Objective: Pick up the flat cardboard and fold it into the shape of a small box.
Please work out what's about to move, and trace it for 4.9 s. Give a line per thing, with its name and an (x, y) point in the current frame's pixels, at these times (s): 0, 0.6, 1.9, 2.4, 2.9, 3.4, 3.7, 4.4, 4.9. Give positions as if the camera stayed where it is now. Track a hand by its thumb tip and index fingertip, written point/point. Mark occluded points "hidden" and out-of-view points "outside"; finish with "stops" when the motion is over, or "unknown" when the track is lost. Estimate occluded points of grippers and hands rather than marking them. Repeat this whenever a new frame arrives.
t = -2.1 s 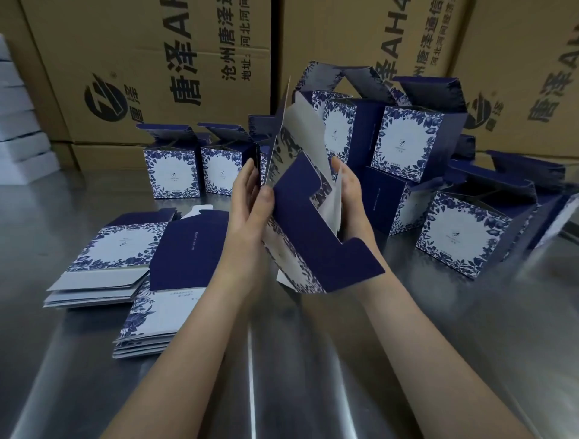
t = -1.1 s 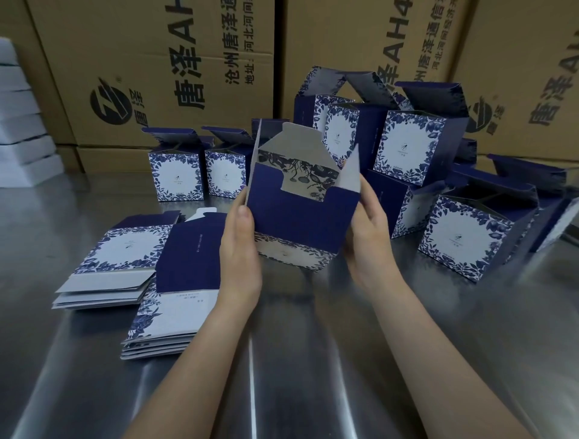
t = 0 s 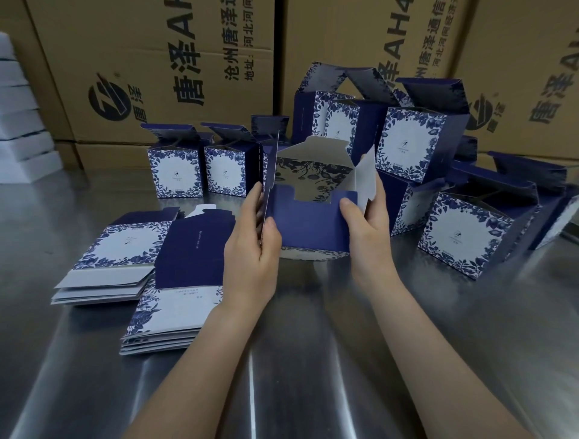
navy and white floral cardboard box: (312, 201) (313, 208) (315, 215) (309, 216) (303, 220) (299, 228) (290, 224) (297, 219) (303, 215)
left hand: (269, 220)/(259, 185) (272, 234)/(280, 177) (284, 223)/(287, 188) (278, 212)/(268, 191) (265, 208)/(255, 177) (253, 203)/(260, 204) (243, 197)/(238, 181) (262, 209)/(243, 178) (262, 213)/(257, 178)
right hand: (342, 200)/(358, 159) (333, 212)/(348, 169) (339, 204)/(341, 163) (328, 203)/(347, 162) (332, 201)/(353, 168) (338, 197)/(336, 180) (325, 201)/(329, 171) (334, 203)/(341, 171) (336, 211)/(345, 170)

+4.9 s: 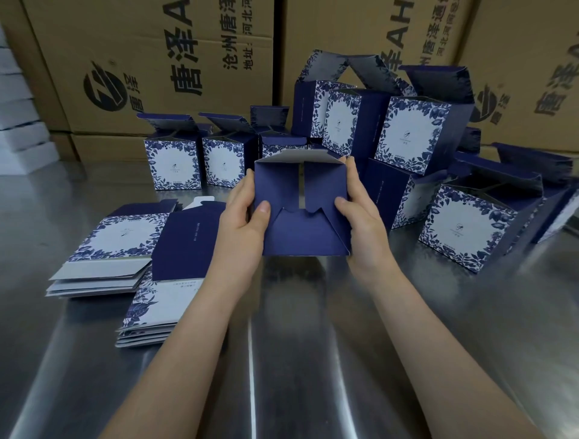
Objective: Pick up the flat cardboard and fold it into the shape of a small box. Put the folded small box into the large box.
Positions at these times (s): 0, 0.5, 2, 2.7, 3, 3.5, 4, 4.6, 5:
navy and white floral cardboard box: (302, 206) (302, 206) (296, 218) (295, 217) (297, 213) (287, 197) (291, 184) (289, 198) (281, 202)
left hand: (260, 205)/(255, 169) (266, 206)/(247, 147) (280, 213)/(253, 163) (278, 215)/(251, 159) (279, 212)/(248, 154) (293, 232)/(291, 163) (230, 203)/(201, 169) (257, 212)/(270, 201) (235, 199)/(236, 185)
right hand: (337, 202)/(345, 161) (336, 212)/(337, 148) (301, 217)/(331, 165) (303, 217)/(332, 164) (304, 213)/(335, 163) (297, 210)/(327, 165) (344, 188)/(333, 190) (352, 193)/(322, 195) (359, 202)/(350, 178)

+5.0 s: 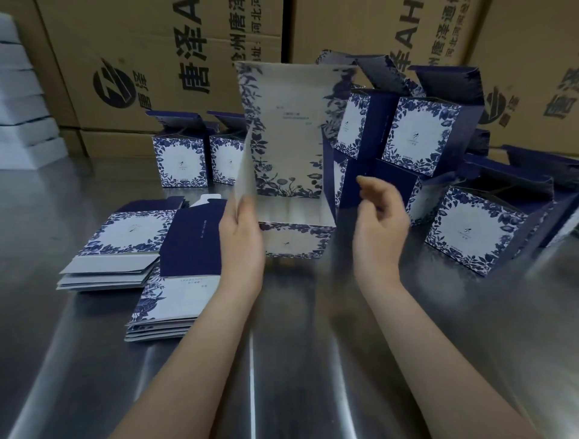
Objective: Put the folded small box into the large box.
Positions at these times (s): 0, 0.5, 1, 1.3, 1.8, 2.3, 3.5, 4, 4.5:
navy and white floral cardboard box: (289, 201) (302, 196) (306, 198) (313, 196) (318, 199) (318, 203) (308, 201) (303, 201) (301, 200)
left hand: (245, 196)/(245, 183) (267, 218)/(260, 181) (267, 223)/(257, 190) (276, 234)/(259, 195) (267, 242)/(260, 199) (268, 243)/(265, 201) (264, 239)/(256, 200) (262, 236)/(253, 201) (261, 237)/(249, 201)
right hand: (367, 202)/(360, 178) (324, 216)/(302, 190) (331, 213)/(313, 183) (281, 224)/(281, 226) (269, 244)/(273, 248) (269, 241)/(272, 242) (265, 222)/(277, 232) (269, 221)/(277, 228) (283, 220)/(284, 228)

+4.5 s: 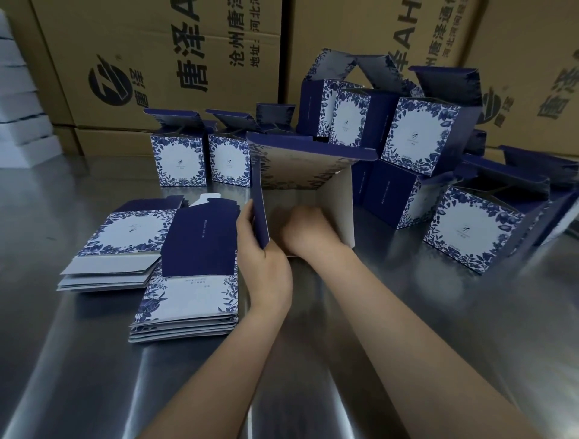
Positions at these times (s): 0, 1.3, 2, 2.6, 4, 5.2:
navy and white floral cardboard box: (303, 199) (303, 211) (306, 237) (315, 243) (307, 256) (293, 234)
left hand: (263, 237)/(252, 201) (280, 193)/(257, 163) (274, 207)/(282, 181) (286, 217)/(293, 164) (266, 210)/(276, 198) (278, 200)/(255, 178)
right hand: (285, 219)/(285, 227) (348, 179)/(340, 154) (358, 179)/(360, 162) (358, 184)/(355, 146) (345, 208)/(328, 196) (321, 209)/(316, 197)

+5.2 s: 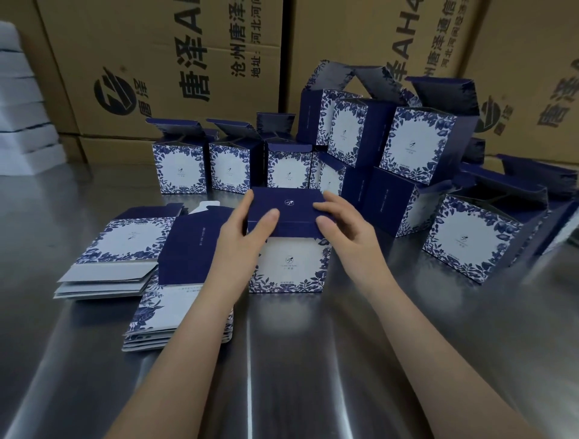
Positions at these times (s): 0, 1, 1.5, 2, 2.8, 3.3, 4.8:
navy and white floral cardboard box: (289, 243) (285, 236) (283, 232) (289, 241) (287, 246) (285, 235) (285, 177)
left hand: (273, 209)/(252, 187) (278, 223)/(281, 211) (270, 224)/(272, 211) (269, 223)/(273, 211) (275, 224)/(276, 214) (257, 216)/(254, 192) (300, 240)/(307, 240)
right hand: (317, 219)/(311, 206) (313, 225)/(309, 213) (316, 223)/(312, 212) (314, 227)/(314, 214) (315, 225)/(313, 217) (311, 225)/(312, 209) (292, 208)/(294, 191)

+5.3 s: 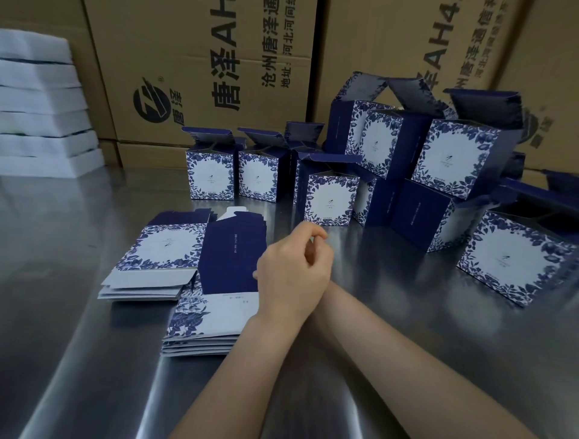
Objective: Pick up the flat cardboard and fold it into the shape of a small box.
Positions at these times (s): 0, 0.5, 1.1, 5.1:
navy and white floral cardboard box: (202, 257) (256, 253) (332, 209) hidden
left hand: (317, 239)/(325, 236) (298, 225)/(307, 217) (298, 237)/(273, 212) unknown

